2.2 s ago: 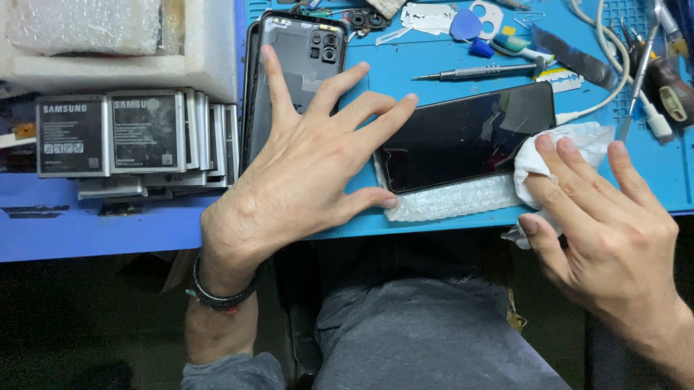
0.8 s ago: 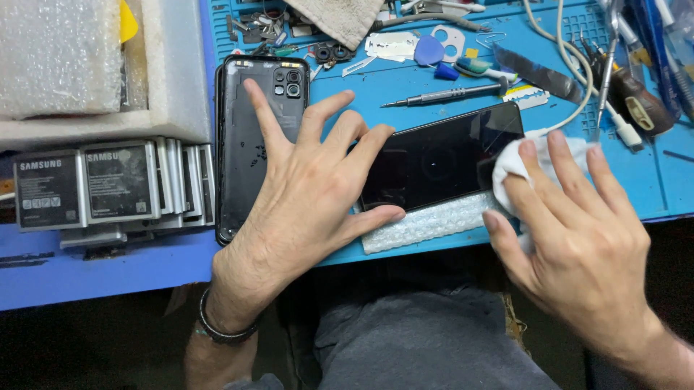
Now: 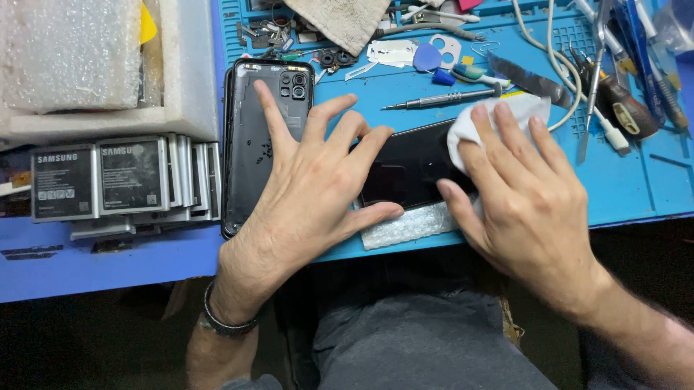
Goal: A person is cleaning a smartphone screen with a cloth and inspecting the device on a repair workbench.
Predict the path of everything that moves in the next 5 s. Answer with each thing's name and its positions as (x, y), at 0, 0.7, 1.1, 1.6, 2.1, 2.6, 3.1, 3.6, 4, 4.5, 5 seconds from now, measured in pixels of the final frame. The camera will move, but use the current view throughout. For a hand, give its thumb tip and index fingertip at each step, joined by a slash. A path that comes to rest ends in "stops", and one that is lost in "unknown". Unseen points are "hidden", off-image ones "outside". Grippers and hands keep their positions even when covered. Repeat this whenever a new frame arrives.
white cleaning cloth: (493, 128) (476, 167) (467, 178) (436, 149) (426, 137) (421, 134) (416, 146) (453, 130) (414, 135) (392, 168) (386, 165)
left hand: (401, 212)/(383, 130) (399, 212)/(383, 133) (400, 211)/(380, 134) (400, 213)/(380, 136) (404, 214)/(381, 133) (396, 213)/(383, 127) (398, 213)/(384, 132) (387, 220)/(382, 106) (386, 218)/(383, 109) (372, 214)/(383, 108) (379, 210)/(382, 110)
right hand: (443, 182)/(461, 142) (435, 220)/(448, 185) (431, 236)/(442, 199) (390, 212)/(410, 167) (382, 208)/(402, 160) (378, 211)/(392, 155) (374, 212)/(391, 169) (400, 194)/(422, 143) (379, 202)/(385, 148) (363, 248)/(363, 204) (354, 260)/(356, 199)

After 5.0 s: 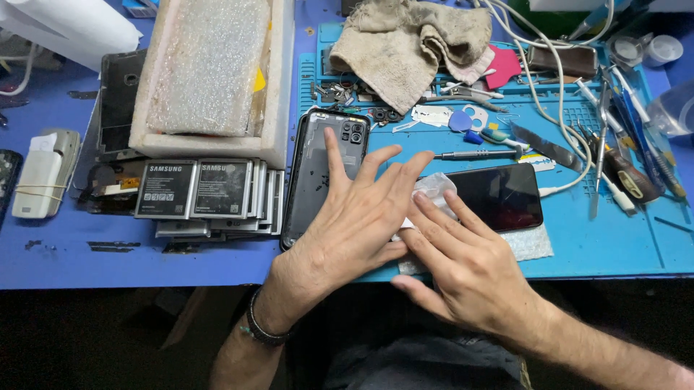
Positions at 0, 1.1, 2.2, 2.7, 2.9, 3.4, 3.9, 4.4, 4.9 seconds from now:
white cleaning cloth: (429, 197) (484, 220) (503, 178) (560, 152) (581, 142) (630, 120) (654, 137) stops
white charging cable: (588, 156) (588, 156) (588, 156) (588, 156) (588, 156) (588, 156) (594, 144) (592, 140) (609, 138)
left hand: (412, 240)/(427, 156) (420, 248)/(429, 154) (421, 248)/(431, 158) (419, 244)/(434, 157) (419, 244)/(434, 164) (424, 244)/(443, 166) stops
right hand: (393, 278)/(398, 225) (458, 284)/(460, 237) (465, 236)/(477, 191) unknown

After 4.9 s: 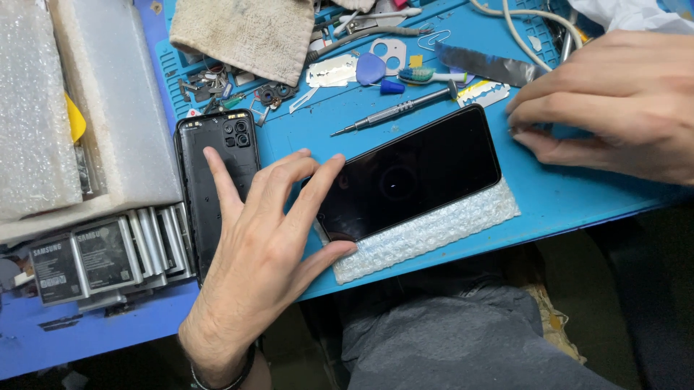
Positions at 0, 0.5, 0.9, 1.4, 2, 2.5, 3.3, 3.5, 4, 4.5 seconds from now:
left hand: (353, 246)/(337, 157) (353, 245)/(334, 155) (352, 247)/(332, 159) (355, 248)/(332, 162) (353, 251)/(327, 163) (353, 250)/(327, 162) (352, 254)/(326, 165) (352, 256)/(326, 163) stops
right hand: (517, 137)/(516, 116) (508, 127)/(509, 116) (502, 124)/(506, 112) (502, 128)/(505, 114) (504, 127)/(503, 112) (506, 131)/(502, 115) (502, 132)/(498, 120) (502, 132)/(500, 119) (511, 126)/(509, 109) (506, 123)/(505, 111)

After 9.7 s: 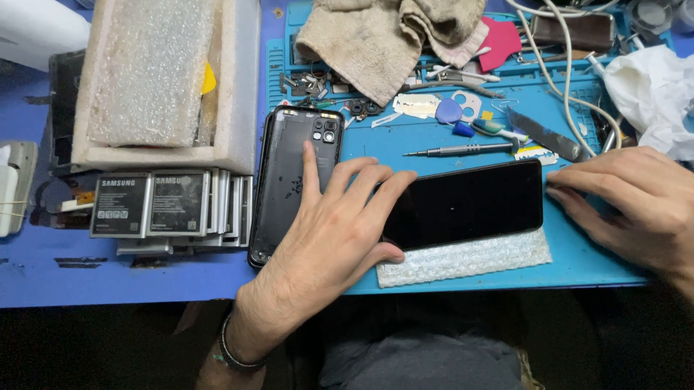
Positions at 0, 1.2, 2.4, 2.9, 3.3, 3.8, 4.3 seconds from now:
white charging cable: (613, 124) (615, 122) (632, 127) (630, 123) (629, 127) (623, 128) (609, 133)
left hand: (398, 265)/(409, 176) (400, 256)/(412, 171) (410, 258)/(414, 177) stops
right hand: (550, 187)/(554, 181) (549, 183)/(556, 173) (586, 191)/(572, 182) (588, 207)/(556, 185) (589, 192)/(562, 182) (572, 191)/(555, 179) (565, 197)/(551, 180)

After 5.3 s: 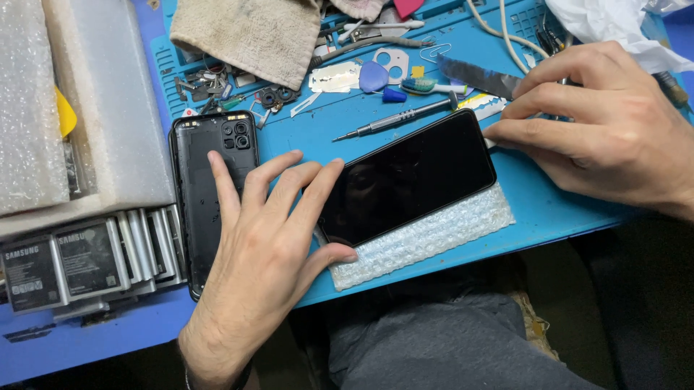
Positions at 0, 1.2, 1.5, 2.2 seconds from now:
white charging cable: (540, 52) (524, 91) stops
right hand: (503, 133)/(493, 128) outside outside (317, 388)/(370, 350)

